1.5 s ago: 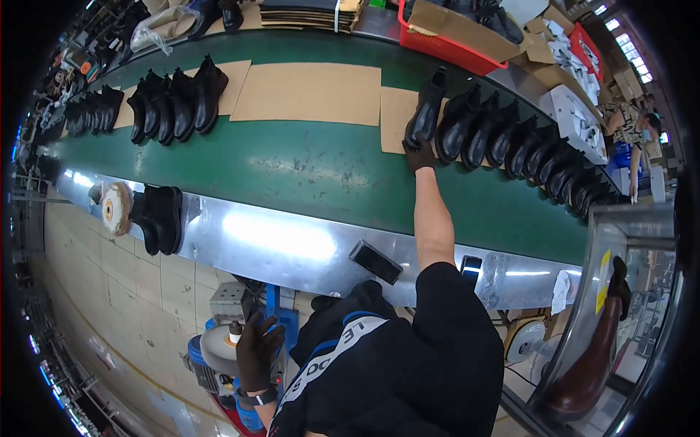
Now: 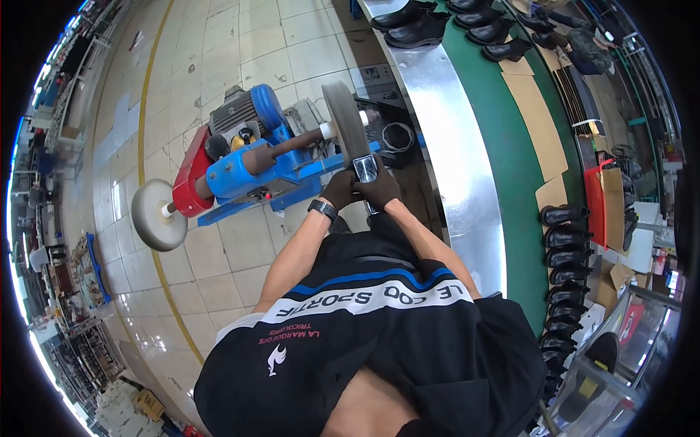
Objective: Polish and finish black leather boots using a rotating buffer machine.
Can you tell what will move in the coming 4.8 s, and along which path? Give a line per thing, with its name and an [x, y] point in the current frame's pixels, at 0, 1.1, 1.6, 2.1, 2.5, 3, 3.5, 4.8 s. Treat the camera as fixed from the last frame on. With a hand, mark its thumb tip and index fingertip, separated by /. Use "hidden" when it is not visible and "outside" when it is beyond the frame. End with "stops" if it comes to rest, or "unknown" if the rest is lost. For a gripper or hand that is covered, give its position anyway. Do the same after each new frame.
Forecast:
black polishing wax block: [365, 168] [475, 204] stops
black leather ankle boot: [506, 50] [506, 50] [502, 61] [489, 86] [442, 162] [397, 203] [386, 192] [404, 193]
left hand: [367, 196]/[369, 184] [297, 219]/[299, 219] [273, 239]/[272, 237] [421, 121]/[398, 81] [405, 134]/[406, 123] [349, 166]/[379, 163] [342, 151]/[370, 154] [348, 168]/[373, 167]
right hand: [355, 188]/[378, 153] [460, 177]/[469, 173] [503, 55]/[512, 57] [521, 95]/[520, 103] [485, 183]/[511, 159] [398, 231]/[401, 212] [386, 208]/[379, 203] [412, 201]/[406, 198]

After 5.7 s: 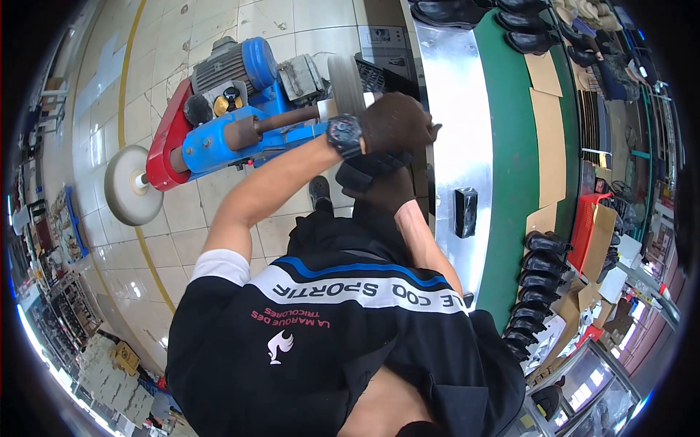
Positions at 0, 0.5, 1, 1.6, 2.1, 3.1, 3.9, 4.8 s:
black leather ankle boot: [372, 169] [376, 186] [369, 188] [354, 190] [386, 192] [379, 171] [346, 166] [353, 170]
left hand: [430, 133]/[417, 131] [340, 163]/[342, 160] [351, 142]/[346, 137] [315, 158]/[319, 163] [341, 142]/[368, 153] [354, 137]/[367, 142] [319, 158]/[325, 151] [312, 201]/[311, 183]
right hand: [359, 185]/[359, 157] [382, 182]/[365, 184] [374, 172]/[359, 176] [346, 213]/[383, 169] [405, 203]/[387, 192] [401, 157]/[392, 158] [372, 150]/[359, 154] [361, 162]/[368, 153]

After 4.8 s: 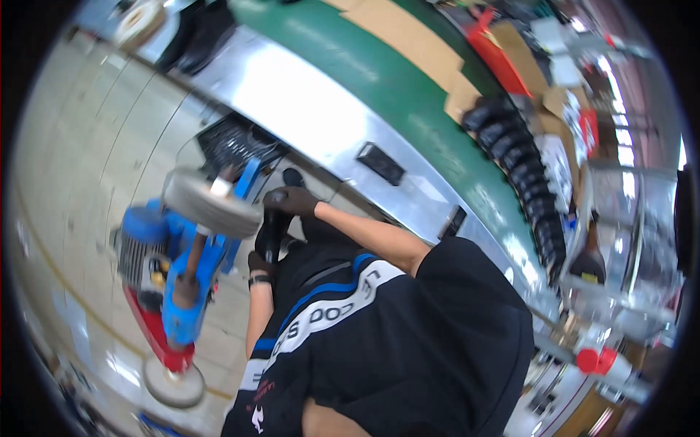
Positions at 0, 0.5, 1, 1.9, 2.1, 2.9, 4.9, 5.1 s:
black leather ankle boot: [273, 227] [456, 95] [476, 101] stops
black leather ankle boot: outside outside outside outside [316, 73] [315, 224] [299, 210] [297, 209]
left hand: [279, 265]/[265, 253] [256, 195]/[279, 203] [230, 205]/[251, 210] [266, 168]/[231, 148] [293, 124]/[194, 115] [251, 231]/[268, 207] [258, 213]/[262, 200] [267, 208]/[259, 197]
right hand: [274, 212]/[273, 197] [453, 118]/[446, 117] [424, 98]/[433, 105] outside [388, 17]/[385, 21] [339, 224]/[333, 227] [310, 223]/[305, 214] [301, 209]/[296, 211]

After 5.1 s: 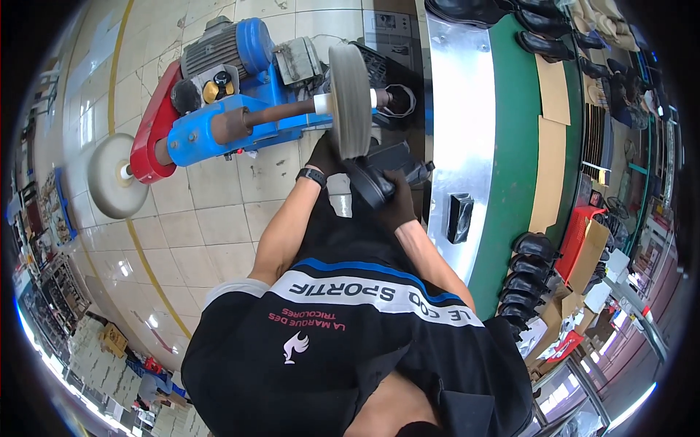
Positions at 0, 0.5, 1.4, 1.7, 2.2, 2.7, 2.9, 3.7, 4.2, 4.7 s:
black leather ankle boot: [381, 175] [348, 198] [353, 172] [348, 171] [365, 201] [363, 187] [360, 179] [363, 202] [354, 187] [374, 209]
left hand: [356, 148]/[356, 135] [342, 159]/[369, 160] [316, 161]/[311, 155] [312, 125]/[312, 121] [416, 206]/[410, 196] [341, 145]/[349, 146] [345, 130]/[353, 129] [314, 169]/[328, 173] [320, 164]/[325, 169] [334, 167]/[352, 164]
right hand: [383, 179]/[376, 175] [364, 231]/[360, 188] [391, 157]/[371, 166] [375, 176]/[362, 179] [349, 219]/[350, 194] [367, 183]/[352, 180] [361, 168]/[346, 164] [363, 195]/[353, 199] [353, 226]/[372, 178] [376, 230]/[382, 184]

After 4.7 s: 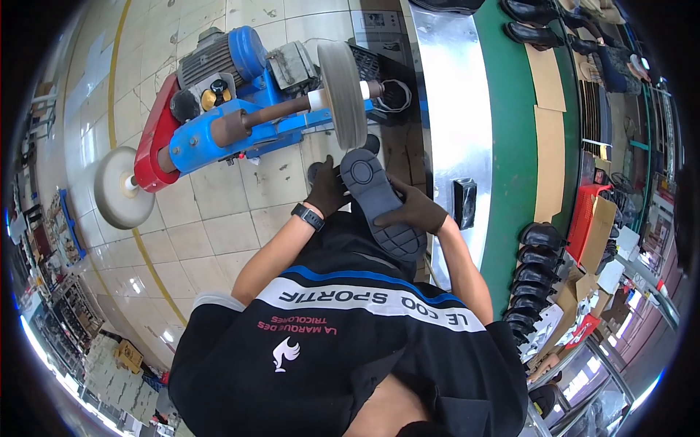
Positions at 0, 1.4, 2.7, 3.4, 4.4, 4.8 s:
black leather ankle boot: [377, 202] [338, 164] [553, 198] [545, 216] [546, 225] [546, 225]
black leather ankle boot: [534, 36] [534, 36] [534, 36] [534, 36] [550, 95] [491, 161]
left hand: [335, 164]/[352, 161] [318, 141]/[329, 140] [372, 133]/[404, 142] [368, 145]/[362, 137] [451, 102]/[435, 71] [431, 99]/[443, 97]
right hand: [381, 222]/[383, 176] [377, 142]/[351, 146] [527, 231]/[524, 227] [503, 212]/[501, 217] [557, 101]/[554, 106] [513, 195]/[546, 192]

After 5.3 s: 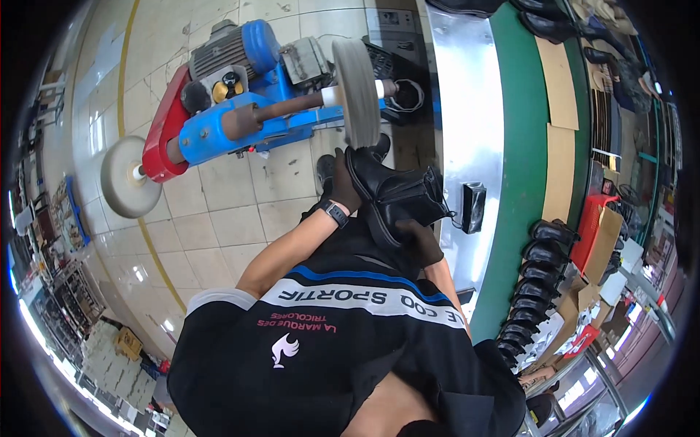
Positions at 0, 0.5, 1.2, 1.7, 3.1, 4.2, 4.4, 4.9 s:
black leather ankle boot: [398, 197] [382, 166] [358, 188] [377, 192] [368, 182] [373, 165] [361, 164] [375, 169]
left hand: [338, 147]/[370, 144] [350, 112]/[367, 112] [348, 138]/[376, 144] [340, 145]/[369, 147] [362, 147]/[370, 142] [331, 152]/[324, 142] [316, 125]/[310, 130] [385, 111]/[374, 111]
right hand: [400, 227]/[396, 216] [381, 167]/[366, 164] [365, 222]/[365, 169] [384, 227]/[393, 186] [376, 216]/[383, 179] [412, 159]/[400, 168] [397, 159]/[386, 169] [379, 182]/[371, 177]

